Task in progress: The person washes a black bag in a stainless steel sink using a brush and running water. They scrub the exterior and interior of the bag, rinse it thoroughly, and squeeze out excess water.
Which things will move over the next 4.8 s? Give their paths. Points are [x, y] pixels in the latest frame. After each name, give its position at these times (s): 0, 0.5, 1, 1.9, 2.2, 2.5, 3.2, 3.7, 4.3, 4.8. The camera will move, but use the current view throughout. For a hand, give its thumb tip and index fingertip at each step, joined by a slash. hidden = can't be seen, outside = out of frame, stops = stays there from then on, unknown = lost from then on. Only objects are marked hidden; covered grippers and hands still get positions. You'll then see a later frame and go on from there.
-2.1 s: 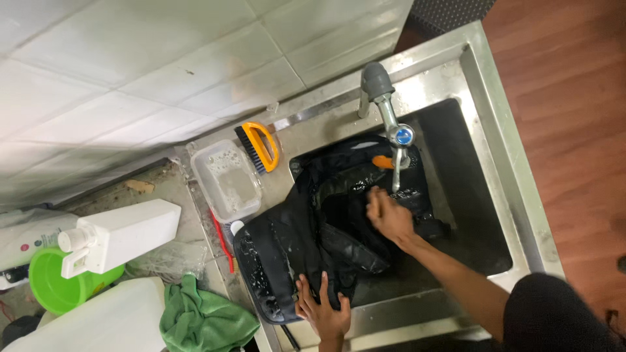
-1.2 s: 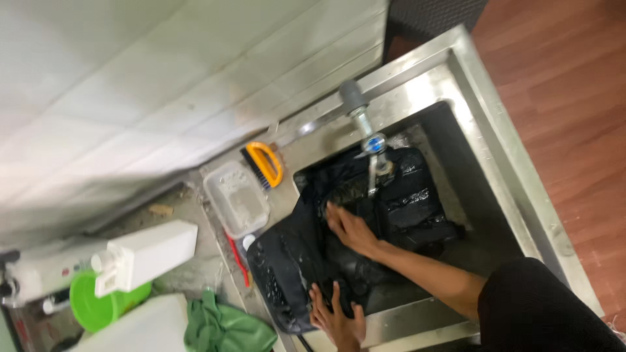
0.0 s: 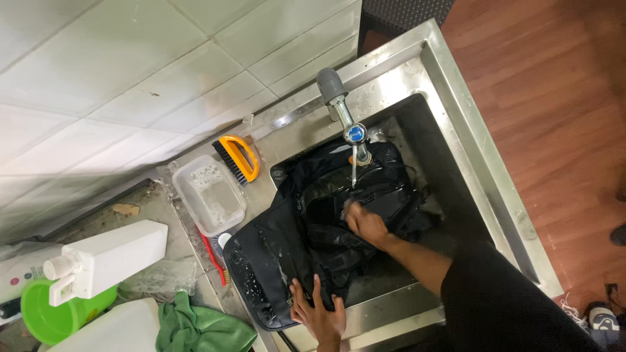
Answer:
black backpack: [318, 235] [317, 238] [317, 234] [316, 240] [311, 253] [316, 247] [319, 245] [317, 234] stops
small wooden scrub brush: [351, 213] [386, 178] [334, 195] [205, 200] [209, 195] [208, 196] [370, 188] [357, 196] [376, 190] [340, 214]
chrome faucet lever: [354, 164] [354, 164] [354, 164] [354, 164] [354, 164] [354, 164] [333, 152] [328, 149] stops
left hand: [333, 295]/[318, 278] [334, 297]/[319, 278] [333, 297]/[317, 278] [339, 299]/[319, 276] [339, 301]/[318, 278] [337, 300]/[317, 278] [338, 142]/[345, 140] [342, 281]/[316, 264] [336, 301]/[315, 282] [335, 301]/[316, 281]
right hand: [357, 213]/[360, 209] [373, 179]/[383, 172] [345, 192]/[340, 183] [204, 212]/[202, 184] [211, 203]/[199, 190] [201, 207]/[201, 182] [347, 204]/[352, 190] [359, 203]/[355, 191] [374, 186]/[381, 181] [340, 214]/[341, 206]

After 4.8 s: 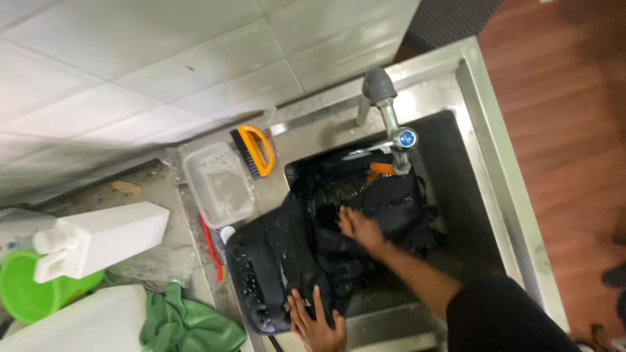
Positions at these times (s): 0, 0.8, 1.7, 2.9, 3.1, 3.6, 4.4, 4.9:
small wooden scrub brush: [346, 221] [369, 225] [399, 222] [365, 206] [417, 187] [363, 201] [314, 204] [359, 183]
right hand: [346, 220]/[348, 213] [370, 223]/[372, 210] [399, 217]/[413, 218] [364, 204]/[372, 196] [404, 186]/[414, 185] [361, 197]/[376, 190] [310, 211]/[305, 199] [355, 189]/[358, 185]

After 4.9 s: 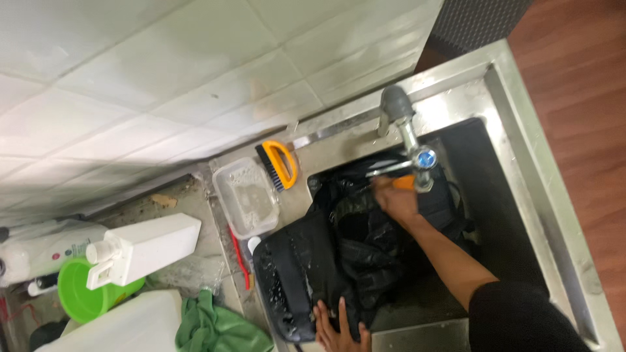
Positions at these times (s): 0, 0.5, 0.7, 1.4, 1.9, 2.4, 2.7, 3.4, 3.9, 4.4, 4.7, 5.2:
black backpack: [347, 250] [351, 248] [348, 247] [349, 236] [348, 244] [351, 239] [360, 246] [373, 255] [372, 259] [377, 253] stops
small wooden scrub brush: [383, 192] [390, 223] [390, 223] [414, 180] hidden hidden hidden [457, 223] [429, 228] [434, 220] [429, 233] [424, 252]
left hand: [357, 318]/[339, 298] [359, 319]/[340, 295] [357, 319]/[340, 297] [363, 316]/[344, 299] [358, 318]/[343, 304] [351, 197]/[346, 190] [384, 237]/[384, 237] [414, 306]/[423, 301] [424, 296]/[427, 289] [422, 299]/[427, 301] stops
right hand: [380, 197]/[383, 193] [340, 208]/[337, 199] [334, 205]/[334, 207] [415, 166]/[415, 164] [414, 197]/[418, 184] [430, 231]/[414, 202] [429, 223]/[421, 200] [463, 205]/[463, 198] [420, 234]/[415, 223] [431, 241]/[424, 228] [427, 249]/[422, 245] [424, 257]/[429, 262]

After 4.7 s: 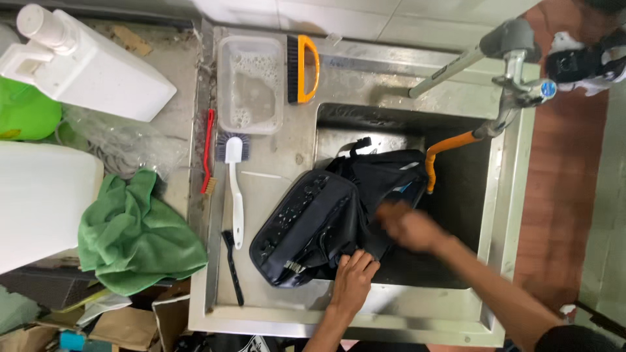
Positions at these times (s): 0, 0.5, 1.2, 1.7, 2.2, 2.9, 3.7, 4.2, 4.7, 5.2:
black backpack: [340, 215] [338, 217] [336, 215] [336, 216] [337, 216] [340, 214] [361, 213] [356, 211] stops
small wooden scrub brush: [388, 215] [373, 232] [370, 227] [393, 203] [366, 227] [388, 246] [422, 273] [407, 265] [417, 255] [401, 215]
chrome faucet lever: [512, 84] [512, 84] [512, 84] [512, 84] [512, 84] [512, 84] [512, 84] [508, 91] [511, 122] [511, 122]
orange rubber hose: [438, 150] [438, 150] [438, 150] [438, 150] [438, 150] [438, 150] [438, 150] [438, 150] [420, 155] [372, 195]
left hand: [371, 266]/[375, 270] [375, 267]/[380, 269] [374, 263]/[382, 266] [377, 263]/[381, 266] [373, 263]/[379, 264] [378, 260]/[380, 266] [361, 189]/[362, 177] [507, 112]/[508, 75] [414, 152]/[392, 138] [360, 182]/[353, 183]
right hand: [385, 226]/[381, 223] [374, 235]/[377, 240] [372, 228]/[370, 232] [385, 220]/[375, 209] [371, 231]/[366, 231] [353, 206]/[357, 199] [426, 280]/[425, 261] [404, 274]/[403, 257] [417, 253]/[416, 241] [415, 211]/[405, 209]

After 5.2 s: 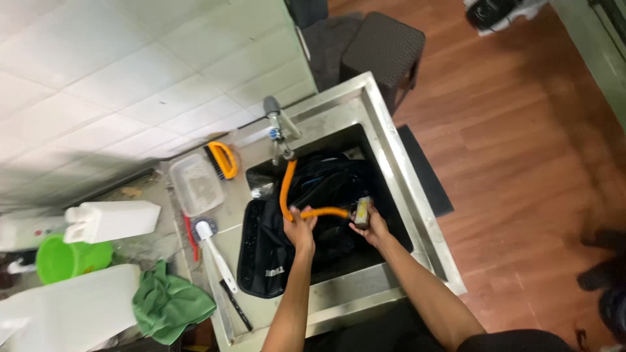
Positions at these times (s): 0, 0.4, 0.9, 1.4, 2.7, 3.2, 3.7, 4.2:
black backpack: [305, 223] [305, 223] [305, 223] [302, 231] [259, 245] [278, 240] [276, 248] [277, 242]
small wooden scrub brush: [362, 212] [344, 211] [361, 225] [337, 226] [218, 189] [250, 241] [251, 233] [277, 265]
orange rubber hose: [289, 212] [280, 215] [296, 207] [303, 175] stops
left hand: [292, 205]/[295, 207] [285, 212]/[285, 209] [307, 211]/[309, 210] [298, 259]/[296, 241] [238, 292]/[219, 277] [282, 301]/[251, 291] [283, 299]/[242, 301] [285, 298]/[244, 298]
right hand: [369, 204]/[365, 205] [346, 205]/[344, 205] [362, 219]/[362, 209] [334, 240]/[338, 214] [208, 198]/[210, 170] [248, 246]/[239, 234] [250, 237]/[242, 222] [277, 269]/[272, 252]

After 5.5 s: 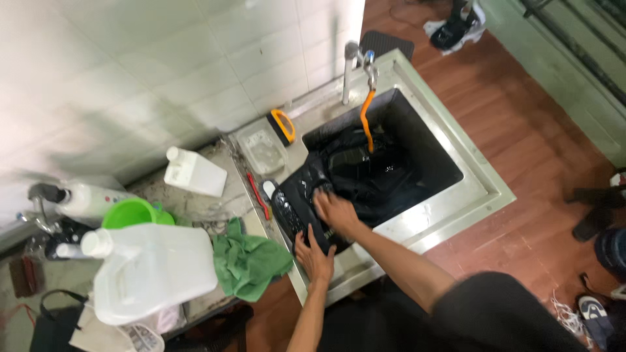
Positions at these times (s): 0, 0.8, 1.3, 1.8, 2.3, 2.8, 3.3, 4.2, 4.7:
small wooden scrub brush: [322, 200] [336, 238] [333, 200] [330, 223] [339, 214] [345, 236] [329, 223] [350, 217] [328, 199]
left hand: [334, 245]/[309, 224] [331, 247]/[309, 218] [337, 249]/[311, 220] [334, 246]/[311, 221] [335, 248]/[310, 226] [333, 245]/[305, 226] [345, 245]/[307, 227] [357, 241]/[310, 222] [356, 240]/[309, 222]
right hand: [318, 205]/[315, 190] [331, 246]/[325, 230] [326, 209]/[332, 202] [332, 234]/[323, 221] [341, 224]/[331, 209] [349, 242]/[340, 240] [338, 230]/[324, 226] [353, 225]/[339, 215] [343, 210]/[323, 204]

